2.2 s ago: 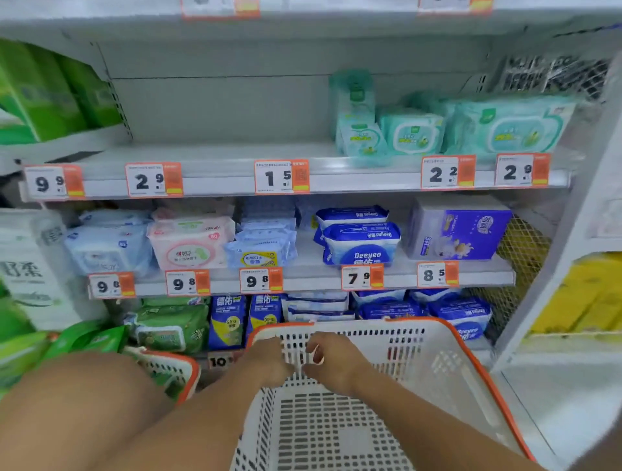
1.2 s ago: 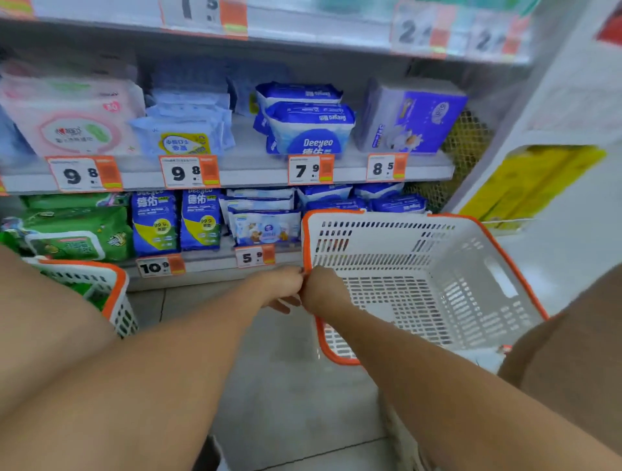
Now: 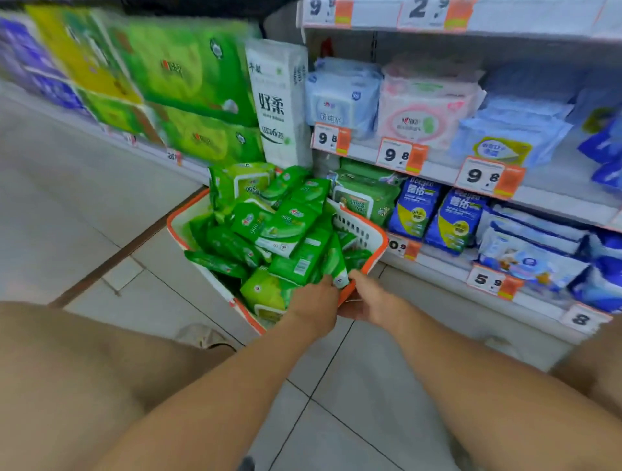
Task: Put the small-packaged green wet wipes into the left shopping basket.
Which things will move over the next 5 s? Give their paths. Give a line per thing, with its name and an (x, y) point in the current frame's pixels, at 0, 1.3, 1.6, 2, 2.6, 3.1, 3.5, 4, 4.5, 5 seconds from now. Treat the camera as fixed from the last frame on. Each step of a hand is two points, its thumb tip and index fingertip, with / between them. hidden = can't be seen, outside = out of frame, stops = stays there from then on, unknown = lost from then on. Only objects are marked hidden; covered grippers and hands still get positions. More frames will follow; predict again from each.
cream shopping basket with orange rim: (277, 253) (401, 317) stops
small green wet wipes pack: (287, 229) (452, 286) (452, 279) (453, 242) (445, 218) (396, 240) (390, 212) (369, 223) (353, 223) (364, 225)
small green wet wipes pack: (253, 221) (400, 267) (405, 257) (408, 212) (443, 118) (419, 192) stops
small green wet wipes pack: (303, 255) (303, 255) (303, 255) (303, 255) (303, 255) (303, 255) (456, 304) (415, 291) (406, 335) (434, 253)
small green wet wipes pack: (311, 192) (311, 192) (311, 192) (311, 192) (377, 211) (435, 227) stops
left hand: (332, 310)/(331, 294) (381, 253)/(371, 227) (404, 285)/(383, 247) (407, 246)/(397, 213) (431, 123)/(422, 152) (415, 245)/(397, 225) (403, 212)/(395, 194) (383, 199)/(374, 197) (348, 192)/(350, 192) (348, 188)/(363, 194)
right hand: (344, 277)/(333, 289) (443, 273)/(448, 230) (420, 279)/(441, 246) (438, 222)/(438, 216) (435, 178)/(429, 180) (437, 236)/(450, 230) (456, 276)/(466, 247) (431, 285)/(433, 267) (425, 314)/(428, 294) (435, 223)/(432, 227)

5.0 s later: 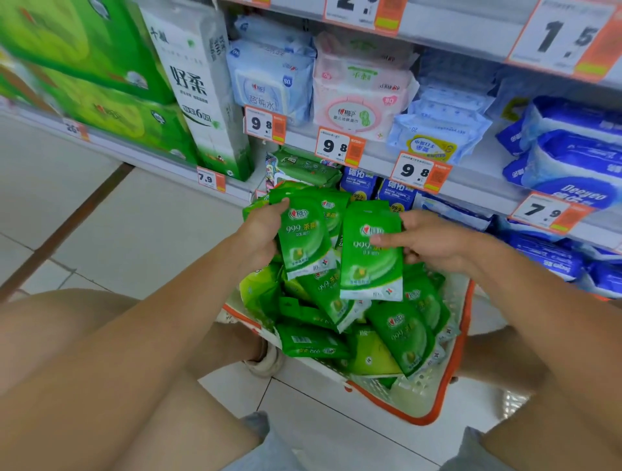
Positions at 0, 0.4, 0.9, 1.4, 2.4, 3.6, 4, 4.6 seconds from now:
small green wet wipes pack: (306, 236) (306, 264) (308, 233) (378, 73) hidden hidden hidden hidden
small green wet wipes pack: (332, 296) (332, 296) (376, 190) hidden outside hidden hidden hidden
small green wet wipes pack: (371, 254) (299, 220) (303, 190) (386, 22) hidden hidden hidden hidden
small green wet wipes pack: (306, 314) (306, 314) (306, 314) (306, 314) (306, 314) (306, 314) (321, 320) (321, 285)
small green wet wipes pack: (403, 335) (403, 335) (403, 335) (403, 335) (403, 335) (403, 335) (403, 335) (396, 317)
left hand: (286, 201)/(302, 205) (325, 214)/(299, 204) (311, 187)/(313, 183) outside outside (321, 255)/(304, 229) (314, 325)/(302, 255) (324, 256)/(319, 258)
right hand: (369, 244)/(368, 239) (345, 257)/(358, 236) (368, 188)/(358, 180) outside outside (337, 290)/(356, 244) (391, 280)/(399, 260) (390, 293)/(390, 280)

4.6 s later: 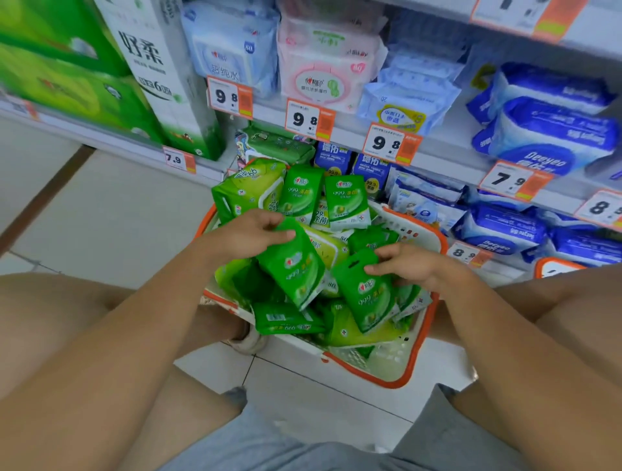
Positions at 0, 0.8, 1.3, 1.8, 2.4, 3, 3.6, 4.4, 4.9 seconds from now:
small green wet wipes pack: (294, 262) (319, 240) (303, 223) (290, 166) outside hidden hidden hidden hidden
small green wet wipes pack: (367, 289) (397, 284) (377, 287) (329, 183) outside outside outside stops
small green wet wipes pack: (289, 320) (289, 320) (289, 320) (289, 320) hidden hidden hidden (287, 301) (300, 261)
small green wet wipes pack: (372, 240) (372, 240) (372, 240) (372, 240) (372, 240) (372, 240) (372, 240) (372, 240) (367, 257)
left hand: (295, 233)/(290, 235) (334, 247)/(311, 225) (317, 227)/(274, 205) (341, 196)/(308, 171) outside outside outside (270, 247)/(252, 266) (295, 246)/(292, 239)
right hand: (362, 267)/(364, 255) (380, 210)/(388, 231) (373, 279)/(383, 273) (337, 171)/(334, 160) outside outside outside (291, 311)/(293, 301) (355, 273)/(371, 251)

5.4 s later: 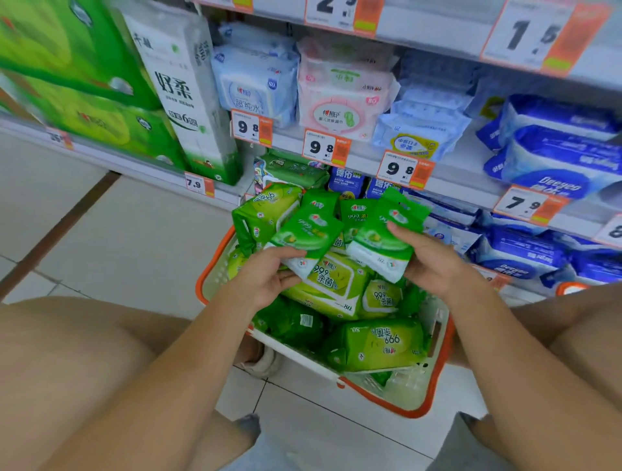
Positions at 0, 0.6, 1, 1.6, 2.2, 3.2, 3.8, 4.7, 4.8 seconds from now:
small green wet wipes pack: (306, 238) (285, 233) (262, 235) (270, 232) (268, 225) outside hidden hidden hidden
small green wet wipes pack: (387, 236) (320, 249) (304, 246) (308, 251) (309, 235) outside hidden hidden hidden
small green wet wipes pack: (356, 216) (360, 221) (357, 233) (365, 238) (356, 239) outside outside hidden hidden
left hand: (306, 255)/(304, 251) (323, 260)/(303, 237) (307, 259)/(274, 237) (308, 267)/(274, 234) (317, 247)/(273, 219) outside outside (313, 214)/(305, 204) (316, 270)/(312, 241)
right hand: (385, 229)/(379, 224) (358, 226)/(374, 225) (382, 272)/(377, 266) (371, 252)/(373, 253) (358, 244)/(346, 230) outside outside (330, 195)/(334, 188) (331, 287)/(351, 259)

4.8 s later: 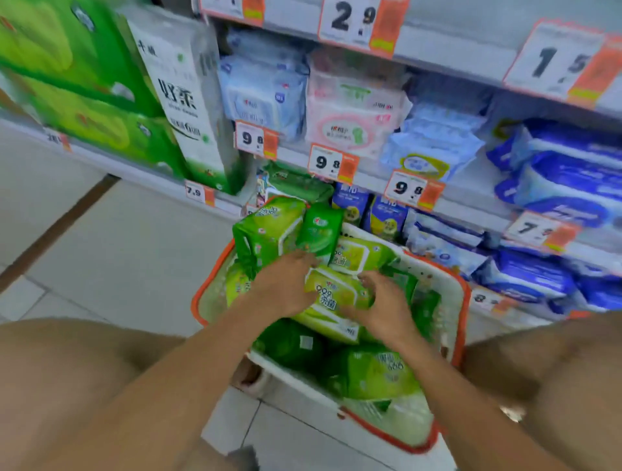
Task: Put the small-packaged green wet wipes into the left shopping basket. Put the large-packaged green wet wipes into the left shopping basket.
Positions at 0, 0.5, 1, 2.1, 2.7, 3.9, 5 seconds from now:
large lime-green wet wipes pack: (328, 301) (327, 301) (450, 165) outside outside outside outside
left hand: (319, 292)/(316, 261) (322, 292)/(286, 264) (413, 153)/(394, 105) (507, 12)/outside (512, 9)/outside outside outside
right hand: (335, 311)/(355, 281) (335, 288)/(357, 293) (492, 162)/(495, 146) outside outside outside outside

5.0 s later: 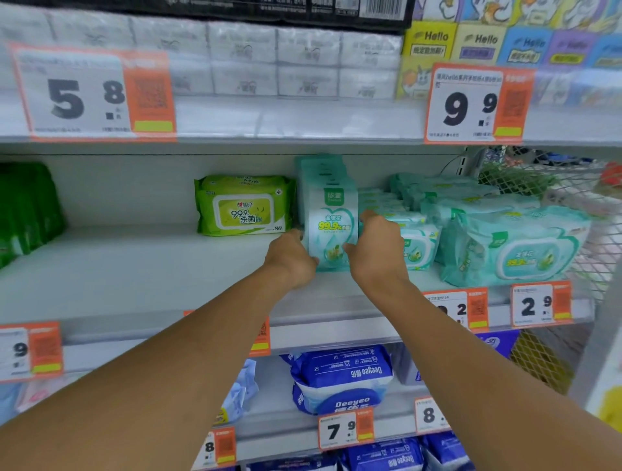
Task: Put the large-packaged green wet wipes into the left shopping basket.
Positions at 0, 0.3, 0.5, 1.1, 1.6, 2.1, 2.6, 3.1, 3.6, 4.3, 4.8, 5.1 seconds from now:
large lime-green wet wipes pack: outside outside outside outside outside outside outside outside (174, 238) (233, 223) (195, 268) hidden
left hand: (318, 259)/(300, 236) (323, 270)/(304, 261) (320, 263)/(303, 255) (320, 251)/(303, 258) (199, 443)/(197, 431) outside outside outside (132, 275)/(129, 258) (169, 299)/(185, 281) (106, 446)/(111, 427) outside
right hand: (352, 245)/(360, 231) (354, 263)/(365, 237) (353, 259)/(357, 243) (358, 259)/(363, 246) outside outside outside outside (154, 247)/(171, 201) (221, 236)/(243, 209) (167, 408)/(168, 401) outside

